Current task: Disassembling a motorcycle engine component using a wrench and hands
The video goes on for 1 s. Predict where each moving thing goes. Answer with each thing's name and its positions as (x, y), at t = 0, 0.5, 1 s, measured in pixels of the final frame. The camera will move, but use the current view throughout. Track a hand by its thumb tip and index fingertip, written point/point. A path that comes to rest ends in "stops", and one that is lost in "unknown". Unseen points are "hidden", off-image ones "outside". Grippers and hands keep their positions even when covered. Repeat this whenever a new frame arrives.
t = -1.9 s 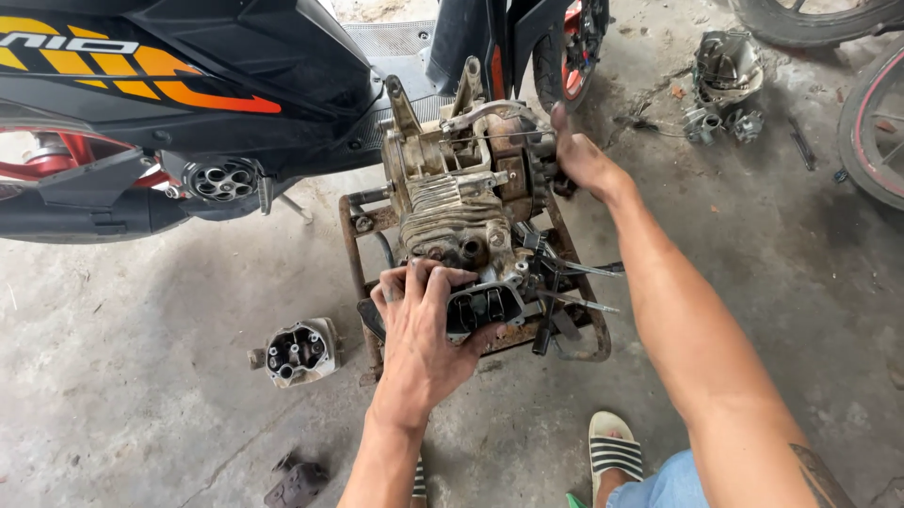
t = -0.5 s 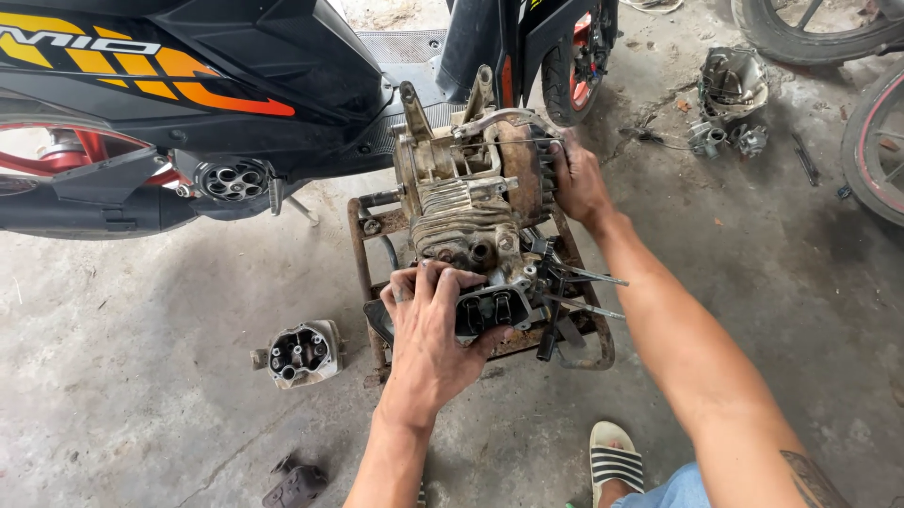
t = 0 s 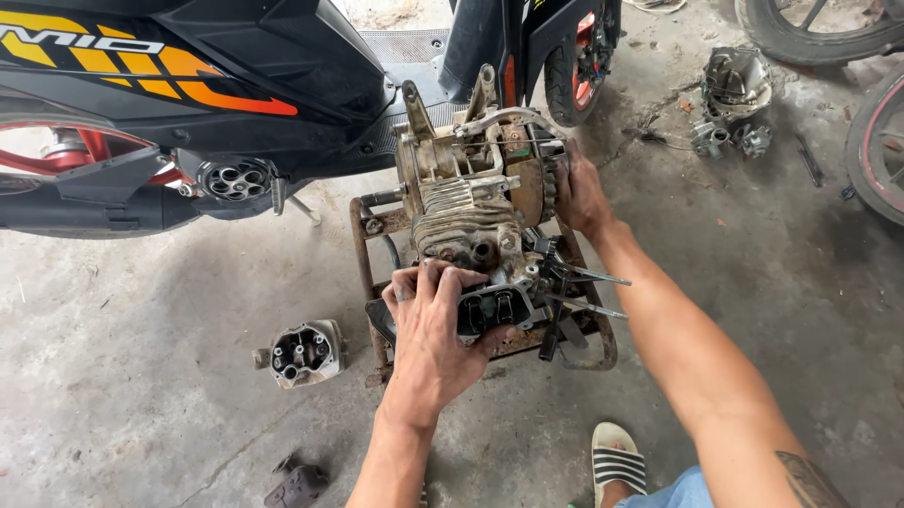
right hand: (553, 159)/(560, 138) (549, 130)/(540, 139) (573, 120)/(565, 113)

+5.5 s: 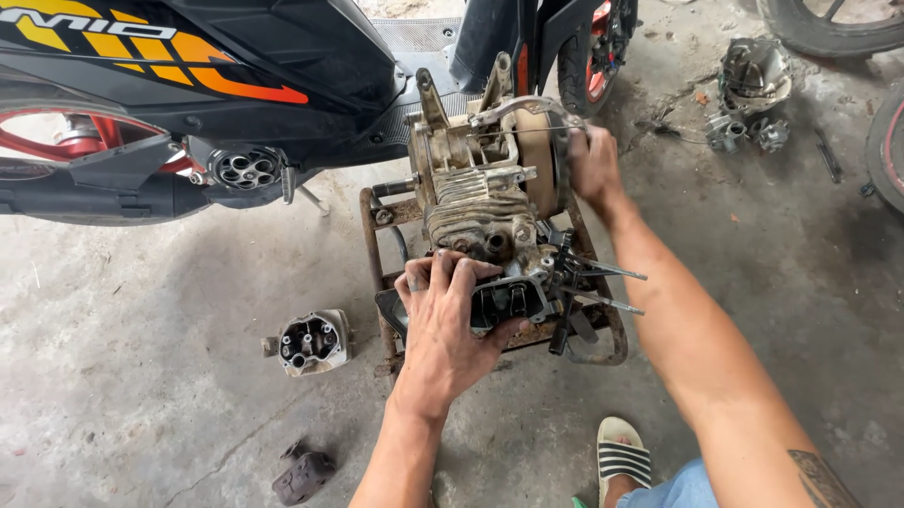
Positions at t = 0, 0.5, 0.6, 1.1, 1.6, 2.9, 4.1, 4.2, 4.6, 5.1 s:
rusty finned engine flywheel: (544, 161) (547, 159) (544, 159) (549, 159) (576, 180) stops
handful of small metal bolts: hidden hidden hidden hidden hidden (411, 381) (411, 381) (411, 381) (431, 314) (420, 302)
left hand: (529, 332)/(497, 274) (529, 330)/(499, 271) (530, 330)/(498, 271) (528, 340)/(497, 279) (488, 348)/(485, 282) (409, 284)/(409, 275) (357, 321)/(355, 309) (367, 323)/(367, 307) (437, 310)/(437, 295) (420, 291)/(424, 286)
right hand: (575, 123)/(569, 131) (579, 122)/(564, 142) (575, 118)/(565, 140) (593, 115)/(588, 140) (588, 262)/(604, 236) (593, 290)/(603, 275) (631, 267)/(632, 271) (627, 271)/(627, 277) (604, 288)/(607, 287) (606, 294)/(615, 295)

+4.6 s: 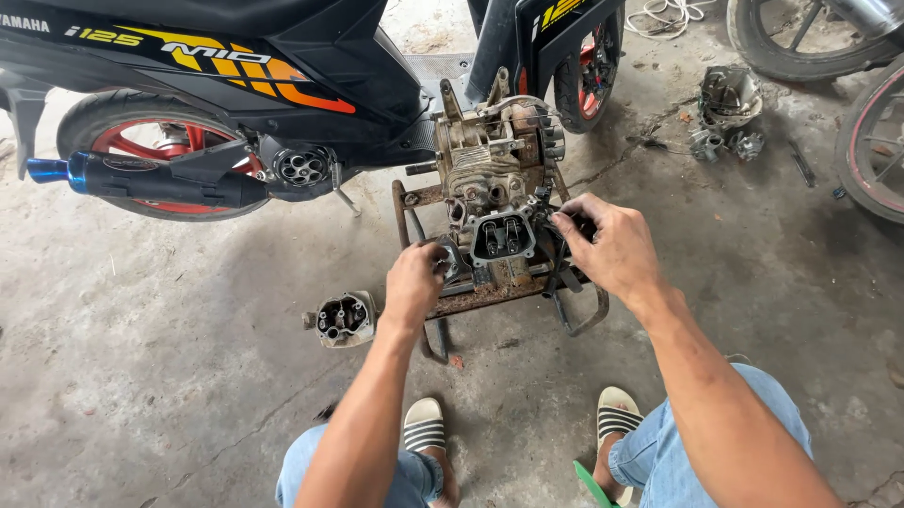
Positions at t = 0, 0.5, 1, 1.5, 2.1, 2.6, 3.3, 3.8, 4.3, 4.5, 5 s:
silver valve cover with black gasket: (444, 260) (444, 260) (444, 260) (444, 260) (444, 260) (444, 260) (444, 260) (444, 260) (444, 260) (438, 272) (421, 270)
handful of small metal bolts: (439, 261) (430, 246) (420, 228) (409, 208) (536, 238) (556, 233) (562, 239) (548, 244) (574, 240) stops
left hand: (444, 267)/(443, 256) (430, 262)/(433, 260) (432, 264)/(439, 265) (418, 215)/(415, 202) (520, 232)/(537, 225) (434, 256)/(435, 249) (435, 280)/(438, 273) (512, 215)/(519, 202) (420, 217)/(409, 212) (412, 265)/(398, 270) (416, 268)/(406, 271)
right hand: (559, 217)/(562, 218) (560, 220)/(568, 224) (560, 225)/(565, 226) (543, 220)/(542, 229) (547, 209)/(525, 216) (562, 193)/(534, 207) (567, 196)/(538, 211) (552, 201)/(526, 217) (573, 197)/(548, 209) stops

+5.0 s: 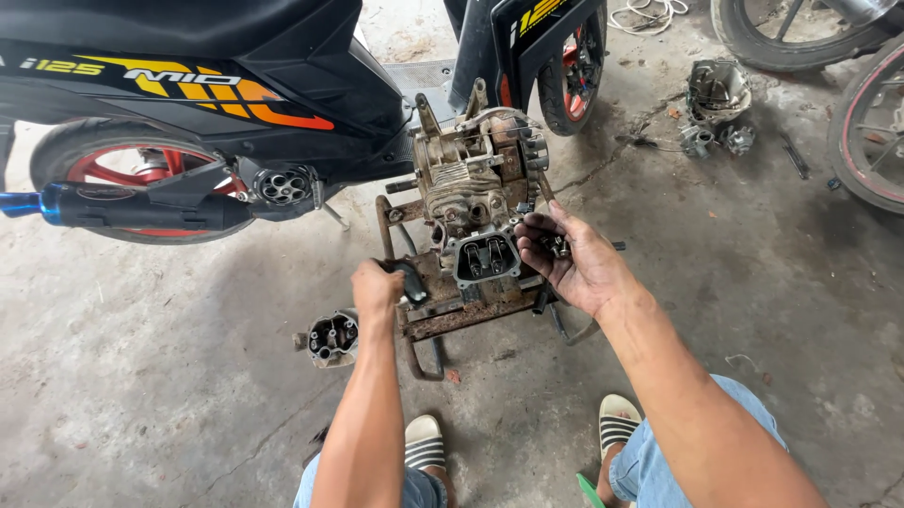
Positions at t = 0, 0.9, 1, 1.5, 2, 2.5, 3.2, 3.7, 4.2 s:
silver valve cover with black gasket: (410, 281) (452, 259) (452, 262) (469, 277) (468, 274) (484, 275) (488, 278) stops
left hand: (404, 279)/(395, 282) (426, 251)/(416, 243) (426, 249)/(418, 243) (434, 245)/(436, 251) (438, 244)/(437, 253) (451, 248)/(451, 254) (458, 250)/(458, 254) stops
right hand: (555, 204)/(532, 218) (493, 249)/(516, 280) (488, 255)/(512, 287) (502, 244)/(523, 271) (524, 239)/(535, 258) (535, 228)/(537, 241) (524, 246)/(524, 249) (528, 252)/(522, 251) (534, 258)/(526, 250)

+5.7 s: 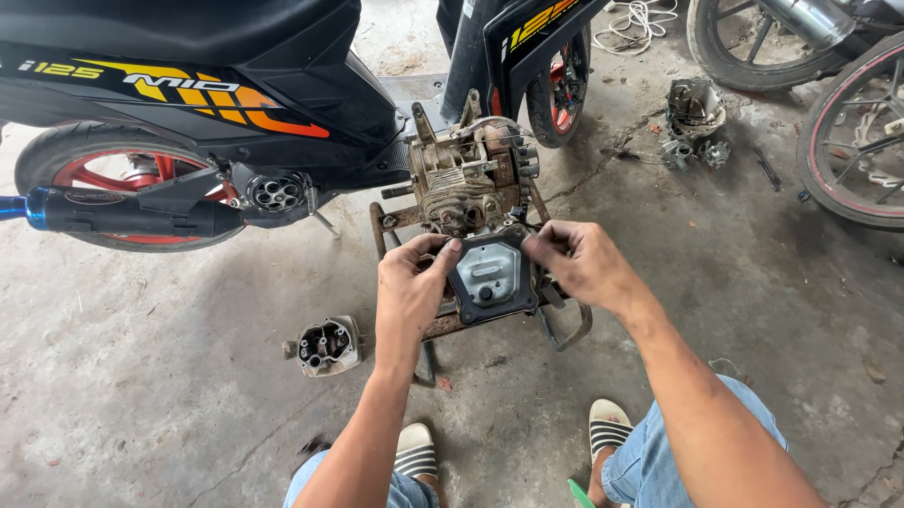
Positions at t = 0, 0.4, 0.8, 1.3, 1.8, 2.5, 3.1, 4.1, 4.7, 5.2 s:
silver valve cover with black gasket: (489, 277) (498, 281) (498, 308) (507, 290) (515, 275) (488, 248) (489, 278) (460, 341) (417, 308) (416, 304)
left hand: (457, 246)/(462, 250) (466, 246)/(469, 248) (497, 265)/(496, 253) (475, 266)/(479, 249) (481, 302)/(495, 267) (451, 267)/(454, 255) (455, 279)/(461, 276) (480, 337)/(441, 320) (418, 301)/(413, 302) (422, 288)/(408, 301)
right hand: (531, 239)/(541, 263) (520, 242)/(534, 268) (512, 258)/(531, 286) (526, 245)/(548, 277) (535, 232)/(547, 261) (562, 232)/(559, 270) (519, 266)/(533, 293) (481, 370)/(494, 333) (496, 277)/(512, 263) (497, 275)/(501, 268)

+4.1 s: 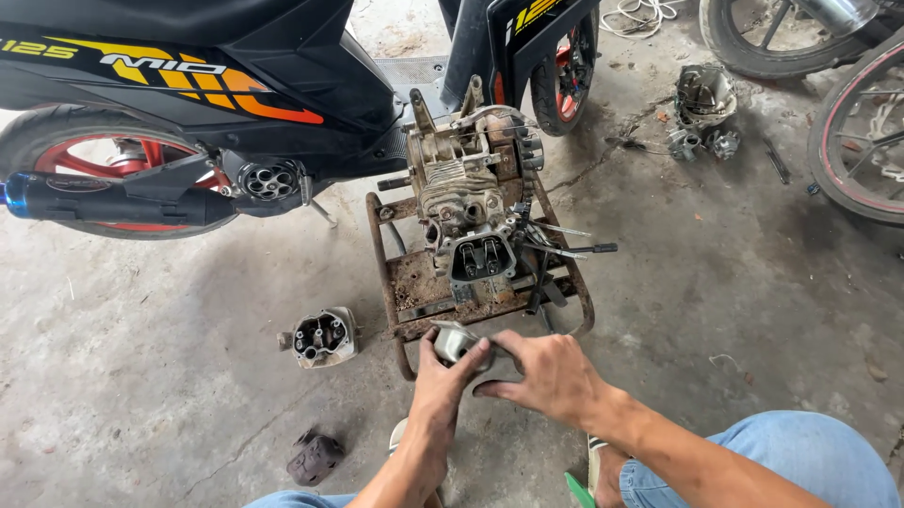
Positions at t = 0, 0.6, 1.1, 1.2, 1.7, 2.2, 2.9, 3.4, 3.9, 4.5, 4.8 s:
silver valve cover with black gasket: (463, 350) (419, 316) (418, 311) (423, 310) (445, 299) (484, 271) (488, 267) stops
left hand: (485, 348)/(444, 326) (420, 309)/(415, 308) (425, 296)/(410, 307) (429, 294)/(410, 304) (486, 296)/(425, 288) (483, 292)/(438, 262) (489, 285)/(449, 264) (491, 282)/(450, 263) (490, 281)/(447, 264) (496, 284)/(459, 269) (495, 282)/(456, 265)
right hand: (485, 382)/(499, 343) (502, 284)/(519, 269) (503, 281)/(508, 274) (504, 282)/(508, 275) (509, 319)/(510, 313) (523, 293)/(522, 296) (526, 284)/(525, 282) (526, 283)/(525, 280) (527, 284)/(524, 281) (528, 285)/(527, 286) (527, 286)/(531, 285)

